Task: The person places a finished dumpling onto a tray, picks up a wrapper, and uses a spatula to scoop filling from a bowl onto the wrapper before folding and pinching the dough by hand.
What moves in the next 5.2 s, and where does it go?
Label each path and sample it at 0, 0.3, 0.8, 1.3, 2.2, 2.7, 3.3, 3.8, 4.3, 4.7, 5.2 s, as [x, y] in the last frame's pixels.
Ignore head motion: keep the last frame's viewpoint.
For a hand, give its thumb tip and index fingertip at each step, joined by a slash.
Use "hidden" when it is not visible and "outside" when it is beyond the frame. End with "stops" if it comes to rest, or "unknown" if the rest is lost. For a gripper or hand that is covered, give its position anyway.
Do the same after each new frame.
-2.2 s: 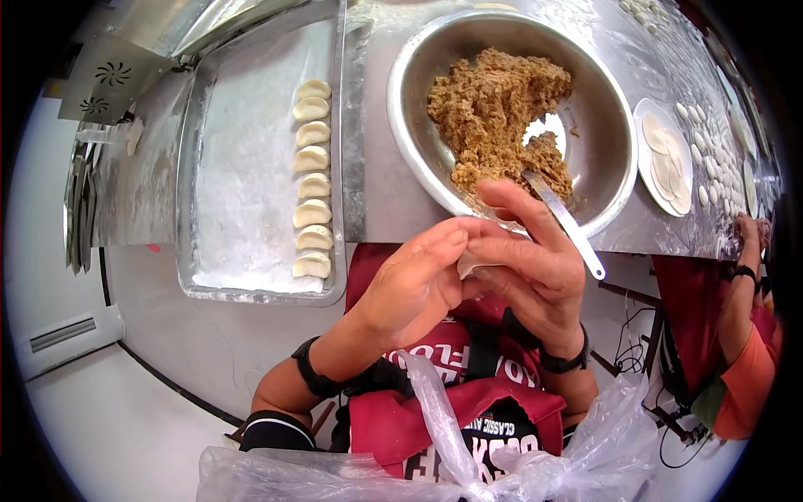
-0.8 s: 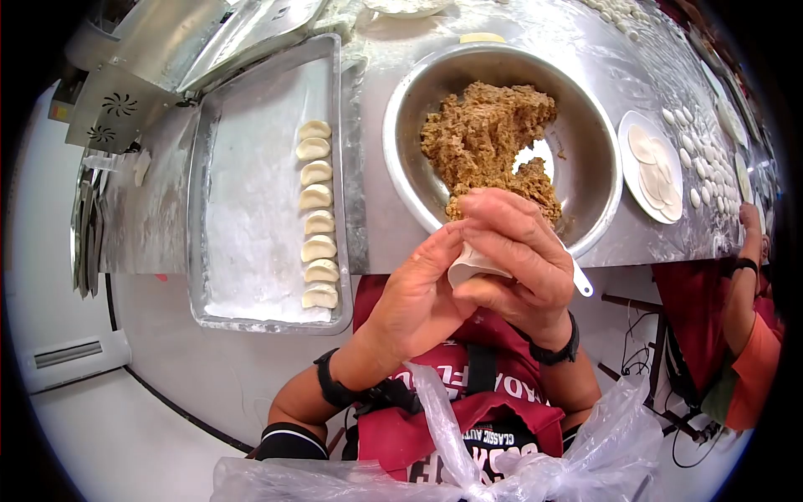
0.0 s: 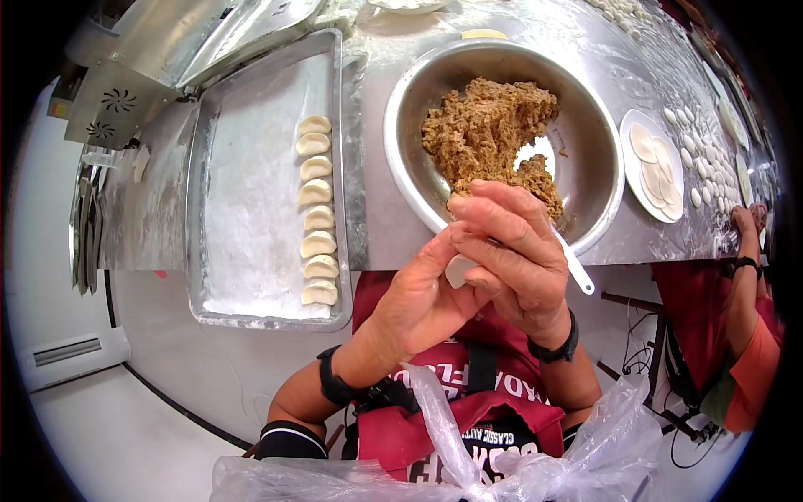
folded crescent dumpling: [462, 269] [465, 271] [475, 270] [487, 277] [491, 280] [492, 297] [485, 282] [493, 277] [462, 247] [251, 109] [313, 104]
flat metal spatula: [571, 260] [571, 260] [571, 260] [571, 260] [571, 260] [571, 260] [571, 260] [571, 260] [571, 260] [529, 218] [546, 232]
left hand: [446, 226]/[479, 218] [448, 232]/[482, 225] [440, 231]/[501, 242] [463, 238]/[517, 254] [483, 242]/[524, 253] [482, 245]/[521, 258] [468, 238]/[513, 244] [449, 225]/[504, 235] [428, 226]/[469, 206] [249, 108]/[256, 94] [309, 106]/[314, 95]
right hand: [460, 293]/[466, 232] [464, 288]/[466, 239] [468, 290]/[471, 269] [476, 304]/[472, 288] [476, 312]/[479, 297] [475, 321]/[477, 301] [485, 301]/[486, 264] [482, 285]/[493, 256] [458, 291]/[481, 226] [523, 289]/[533, 269] [572, 277]/[584, 258]

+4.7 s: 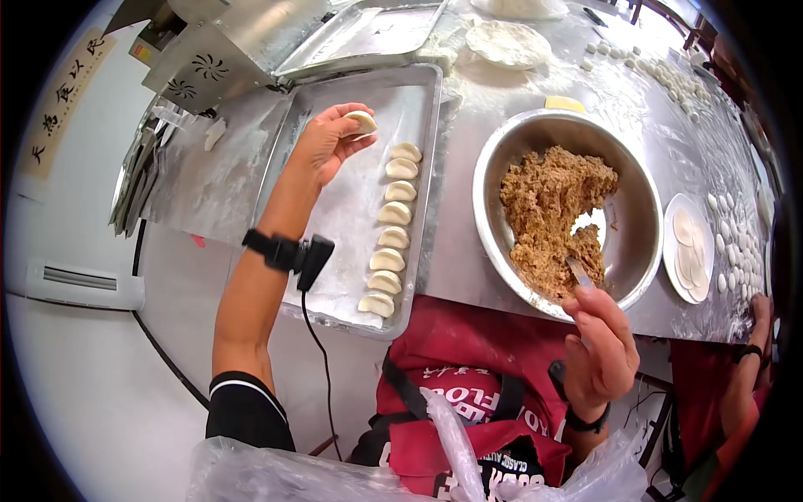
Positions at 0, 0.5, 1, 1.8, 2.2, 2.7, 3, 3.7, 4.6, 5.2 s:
folded crescent dumpling: [360, 122] [405, 130] stops
round dough wrapper: hidden hidden hidden hidden [699, 247] [696, 244] [703, 241] [627, 294] [497, 322] [493, 310]
flat metal spatula: [582, 276] [591, 294] [592, 298] [594, 305] [594, 305] [594, 305] [594, 305] [594, 305] [602, 271] [606, 287]
left hand: [359, 121]/[366, 109] [403, 132]/[408, 123] [402, 135]/[410, 125] [475, 300]/[498, 278] [536, 324]/[545, 310] [537, 319]/[546, 308] [529, 317]/[539, 307] [544, 254]/[575, 273] [496, 299]/[507, 285] [494, 295]/[504, 283]
right hand: [568, 330]/[582, 314] [607, 327]/[619, 312] [622, 327]/[632, 311] [705, 246]/[707, 239] [708, 252]/[708, 248] [708, 249]/[707, 248] [715, 242]/[715, 240] [632, 316]/[648, 292] [613, 279]/[616, 271] [615, 288]/[616, 280]

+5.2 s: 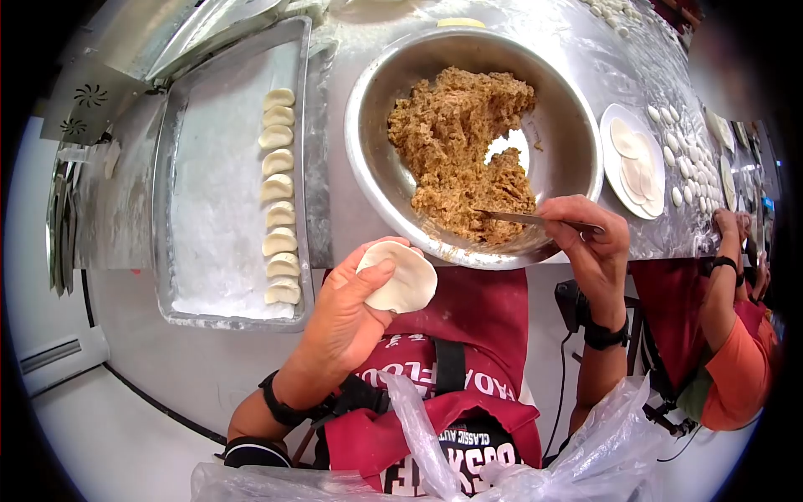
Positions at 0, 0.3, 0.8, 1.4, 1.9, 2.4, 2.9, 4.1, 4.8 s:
round dough wrapper: [398, 277] [398, 276] [394, 269] [413, 252] [382, 252] [387, 255] [392, 257] [412, 249] [404, 243]
flat metal spatula: [540, 221] [536, 231] [541, 217] [466, 267] [500, 214] [485, 236] [545, 230] [465, 284] [538, 261]
left hand: [388, 263]/[403, 243] [379, 257]/[396, 241] [367, 249]/[391, 235] [377, 218]/[424, 214] [342, 228]/[380, 215] unknown
right hand: [550, 223]/[549, 214] [545, 230]/[540, 224] [577, 206]/[565, 197] [510, 320]/[508, 307] [530, 231]/[526, 220] [511, 249]/[504, 237] [585, 231]/[573, 221] [515, 339]/[514, 324] [563, 286]/[563, 278]

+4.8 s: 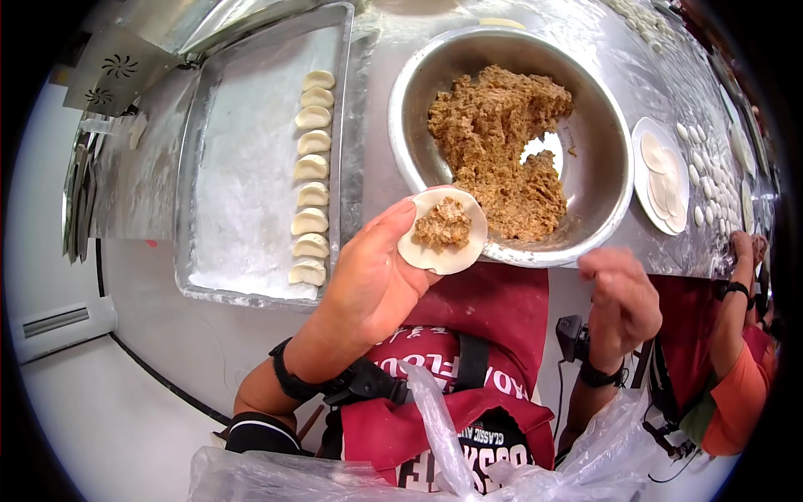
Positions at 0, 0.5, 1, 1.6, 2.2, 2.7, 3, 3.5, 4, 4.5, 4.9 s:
round dough wrapper: [443, 231] [422, 250] [422, 254] [419, 244] [438, 269] [454, 266] [446, 266] [427, 264] [469, 286] [479, 288] [475, 298]
flat metal spatula: [571, 261] [544, 229] [523, 237] [552, 243] [551, 249] [530, 275] [498, 290] [561, 279] [549, 244] [558, 245] [558, 245]
left hand: [408, 201]/[450, 191] [394, 223]/[428, 209] [395, 227]/[429, 216] [390, 217]/[424, 204] [415, 242]/[443, 236] [431, 230]/[465, 229] [422, 236]/[458, 235] [398, 241]/[432, 234] [451, 258]/[482, 246] [487, 316]/[499, 255] [480, 318]/[502, 278]
right hand: [595, 286]/[596, 277] [569, 249]/[571, 237] [546, 245]/[545, 235] [599, 252]/[593, 237] [591, 262]/[591, 247] [573, 287]/[571, 276] [530, 327]/[534, 317] [577, 304]/[578, 300] [528, 325]/[546, 294] [502, 312]/[514, 296] [480, 307]/[493, 288]

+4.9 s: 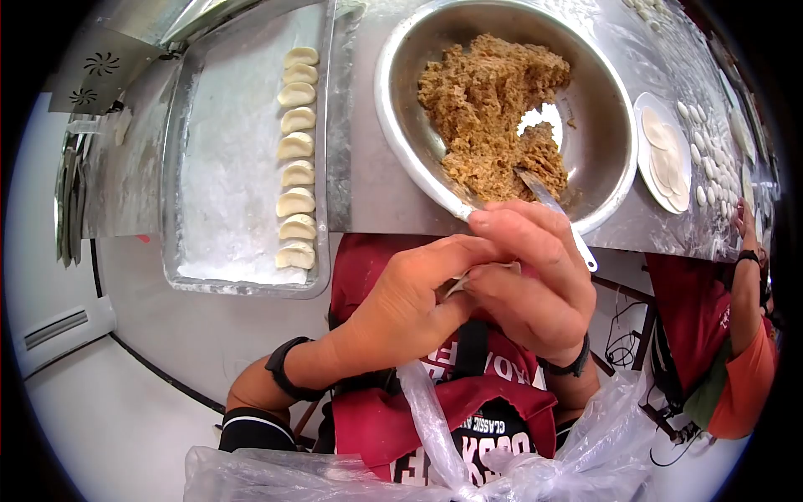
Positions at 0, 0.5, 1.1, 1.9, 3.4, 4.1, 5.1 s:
round dough wrapper: [474, 277] [469, 274] [468, 281] [446, 279] [448, 249] stops
left hand: [479, 300]/[503, 255] [484, 289]/[498, 246] [469, 297]/[495, 249] [464, 299]/[486, 257] [466, 265]/[477, 213] stops
right hand: [480, 288]/[494, 266] [488, 294]/[509, 267] [499, 282]/[515, 257] [473, 298]/[484, 275] [474, 262]/[499, 227] [466, 256]/[487, 233] [464, 256]/[478, 233]

